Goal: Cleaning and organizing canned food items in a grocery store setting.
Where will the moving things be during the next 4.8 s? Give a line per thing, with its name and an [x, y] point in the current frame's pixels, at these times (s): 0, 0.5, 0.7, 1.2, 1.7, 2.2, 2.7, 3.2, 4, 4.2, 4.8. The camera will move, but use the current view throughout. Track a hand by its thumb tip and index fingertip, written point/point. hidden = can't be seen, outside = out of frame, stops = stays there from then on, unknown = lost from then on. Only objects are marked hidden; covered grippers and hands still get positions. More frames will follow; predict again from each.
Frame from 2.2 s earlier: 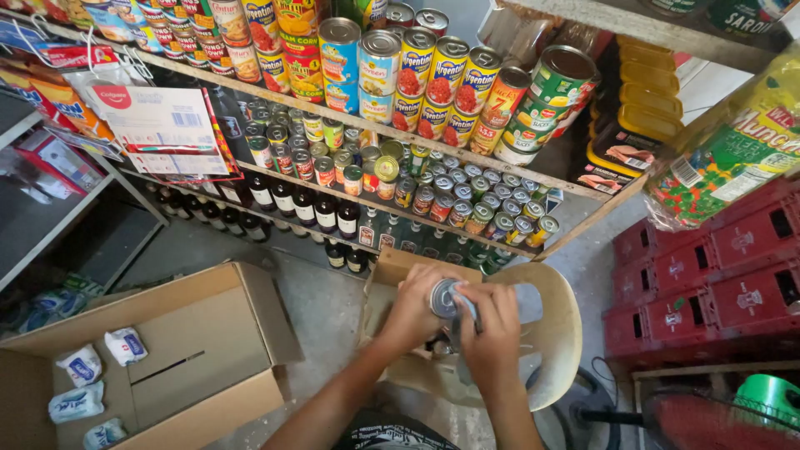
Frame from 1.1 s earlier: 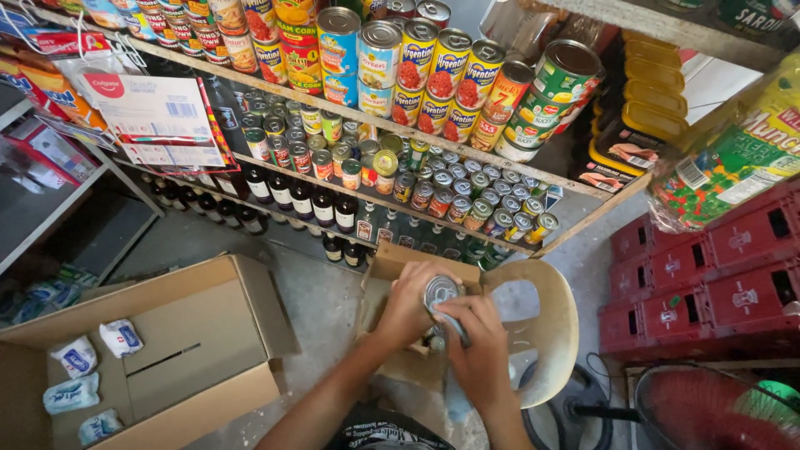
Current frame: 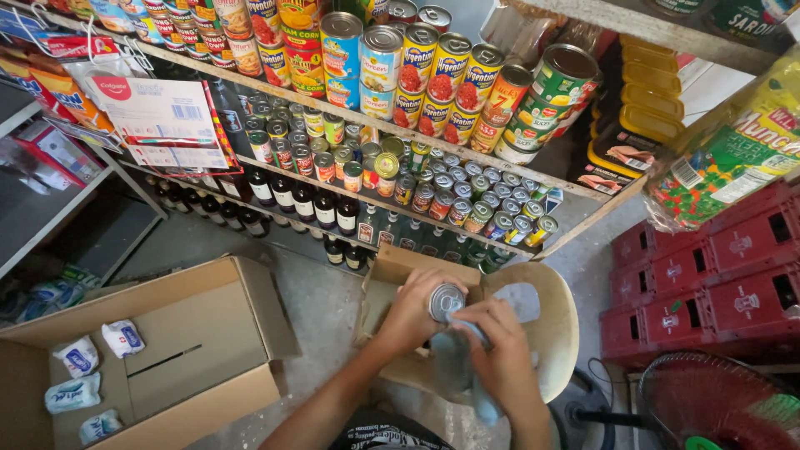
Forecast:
white and green Young's Town can: [445, 302] [444, 301] [449, 306] [446, 309] [450, 310] [450, 309] [453, 272] [455, 272] [464, 245] [474, 226] [553, 5]
light blue cleaning cloth: [460, 365] [462, 356] [527, 349] [529, 345] [529, 339] [518, 335] [461, 365] [466, 340] [467, 337] [471, 324] [538, 204]
left hand: [461, 323]/[460, 290] [456, 318]/[459, 290] [456, 320]/[463, 290] [453, 329]/[463, 299] [458, 338]/[470, 303] [452, 334]/[467, 300] [460, 282]/[455, 232] [447, 251]/[469, 245] [457, 242]/[453, 205] [477, 236]/[460, 178] [561, 41]/outside
right hand: [464, 331]/[457, 316] [463, 324]/[461, 310] [457, 315]/[456, 302] [456, 324]/[451, 309] [453, 324]/[450, 314] [453, 332]/[447, 317] [493, 297]/[484, 297] [507, 285]/[503, 288] [454, 289]/[486, 243] [468, 274]/[495, 229] [537, 107]/[567, 52]

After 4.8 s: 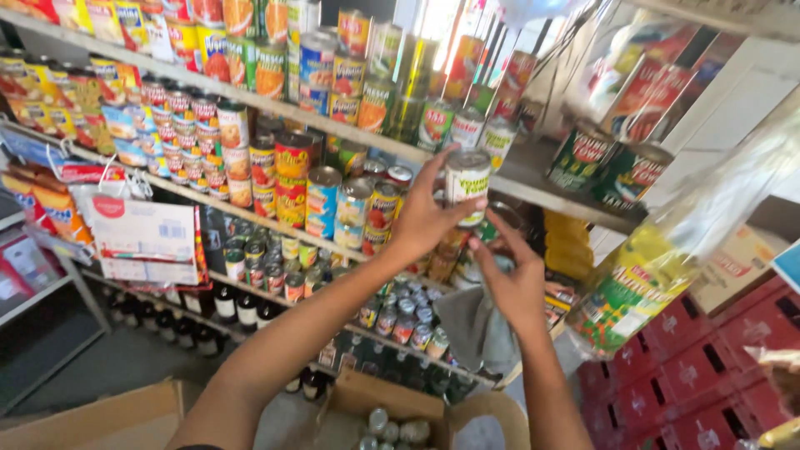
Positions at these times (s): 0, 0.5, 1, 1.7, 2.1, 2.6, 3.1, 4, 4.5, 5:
white and green Young's Town can: [466, 188] [524, 96] [518, 98] [524, 103] [520, 102] [520, 102] [520, 102] hidden hidden hidden
light blue cleaning cloth: [478, 325] [515, 245] [512, 246] [505, 243] [502, 243] [455, 347] [438, 391] outside outside outside
left hand: [483, 204]/[456, 146] [533, 117]/[520, 59] [526, 124]/[504, 62] [528, 132]/[522, 69] [522, 147]/[504, 88] [451, 321]/[451, 298] [446, 352]/[440, 341] [394, 424]/[397, 420] outside outside
right hand: [472, 247]/[489, 211] [507, 154]/[527, 127] [500, 159]/[520, 134] [495, 159]/[515, 144] [522, 163]/[543, 143] [475, 278]/[480, 266] [452, 344]/[453, 328] outside outside outside

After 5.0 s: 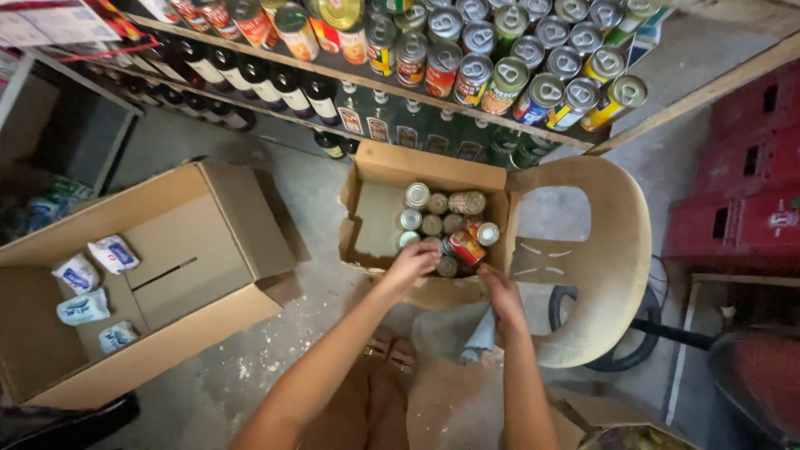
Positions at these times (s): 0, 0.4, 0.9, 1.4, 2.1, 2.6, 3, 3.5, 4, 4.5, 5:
light blue cleaning cloth: [460, 334] [464, 320] [453, 319] [468, 324] [464, 349] outside outside outside outside outside outside
red and orange Lucky 7 can: [466, 247] [466, 247] [458, 259] [459, 252] [413, 339] outside [354, 443] outside outside outside outside
left hand: [434, 253]/[439, 247] [448, 257]/[453, 240] [454, 255]/[468, 243] [450, 270]/[464, 235] [416, 272]/[443, 256] [381, 328]/[429, 309] [370, 313]/[400, 298] [292, 325]/[359, 296] [335, 338]/[396, 306] [351, 373]/[409, 308] [360, 349]/[415, 280]
right hand: [486, 271]/[481, 264] [483, 269]/[477, 264] [470, 269]/[468, 259] [496, 271]/[497, 270] [459, 314]/[464, 295] [438, 412]/[429, 406] outside/[389, 442] outside outside outside outside

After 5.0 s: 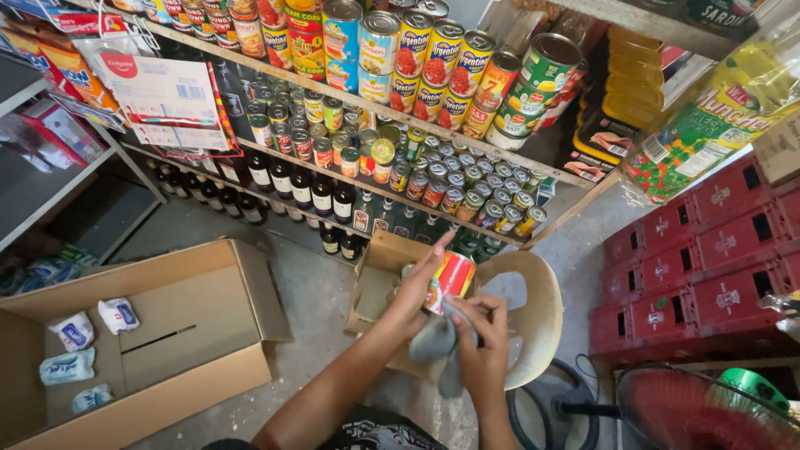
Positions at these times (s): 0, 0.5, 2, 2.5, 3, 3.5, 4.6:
light blue cleaning cloth: [439, 347] [434, 339] [432, 365] [439, 374] [439, 361] [430, 356] [453, 334]
red and orange Lucky 7 can: [449, 284] [443, 279] [450, 303] [451, 297] [448, 291] stops
left hand: [436, 250]/[454, 237] [439, 255]/[450, 242] [437, 272]/[461, 272] [441, 266]/[470, 277] [440, 263]/[460, 259] [431, 258]/[454, 253] [442, 259]/[463, 258]
right hand: [452, 318]/[451, 299] [447, 314]/[445, 298] [436, 327]/[433, 314] [451, 326]/[450, 312] [449, 313]/[449, 300] [446, 313]/[444, 300] [473, 286]/[474, 275]

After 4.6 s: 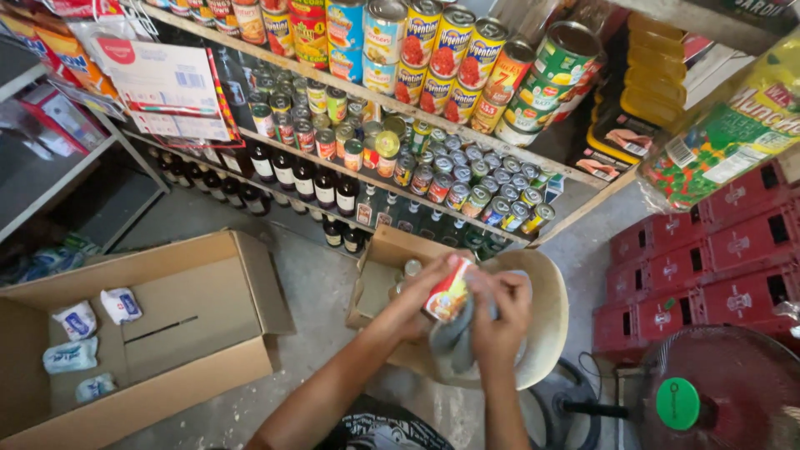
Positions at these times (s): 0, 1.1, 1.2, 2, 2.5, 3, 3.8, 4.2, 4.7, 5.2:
light blue cleaning cloth: [455, 337] [471, 326] [462, 354] [435, 377] [445, 387] [508, 379] [446, 356] [436, 370] [478, 363] [477, 370]
red and orange Lucky 7 can: [450, 289] [446, 308] [445, 303] [433, 313] [419, 305] [423, 309] [429, 301] [437, 298] [456, 310] [453, 308]
left hand: [445, 258]/[466, 256] [441, 269]/[466, 272] [437, 272]/[464, 276] [423, 283]/[445, 274] [415, 277]/[434, 286] [419, 281]/[433, 286] [421, 272]/[433, 279] [433, 272]/[447, 280] [467, 327]/[469, 294] [459, 319]/[465, 293]
right hand: [477, 287]/[478, 276] [470, 302]/[475, 289] [454, 323]/[457, 310] [445, 330]/[450, 322] [439, 341]/[445, 328] [444, 335]/[445, 323] [442, 328]/[443, 318] [435, 336]/[437, 326] [487, 316]/[492, 304] [474, 325]/[476, 315]

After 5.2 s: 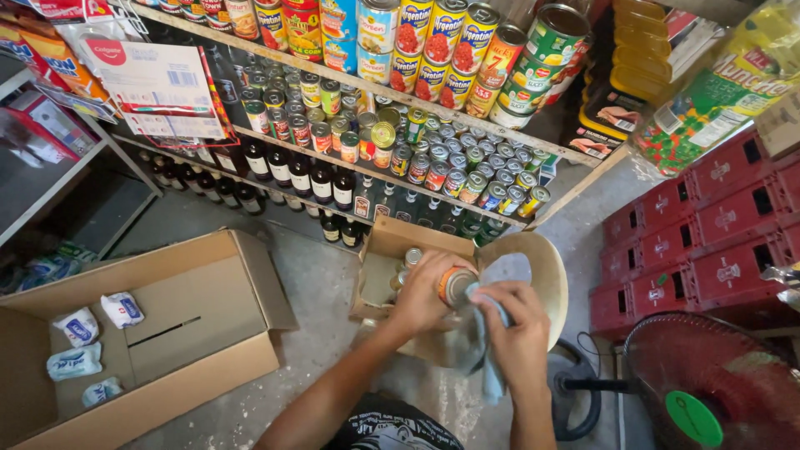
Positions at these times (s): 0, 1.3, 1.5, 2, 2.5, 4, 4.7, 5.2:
light blue cleaning cloth: [485, 344] [454, 334] [547, 347] [543, 345] [540, 344] [451, 342] [469, 330] [540, 328]
right hand: [479, 301]/[481, 291] [460, 308]/[459, 293] [466, 295]/[472, 279] [458, 295]/[460, 283] [451, 300]/[455, 286] [443, 306]/[447, 293] [468, 283]/[469, 271] [465, 284]/[467, 272]

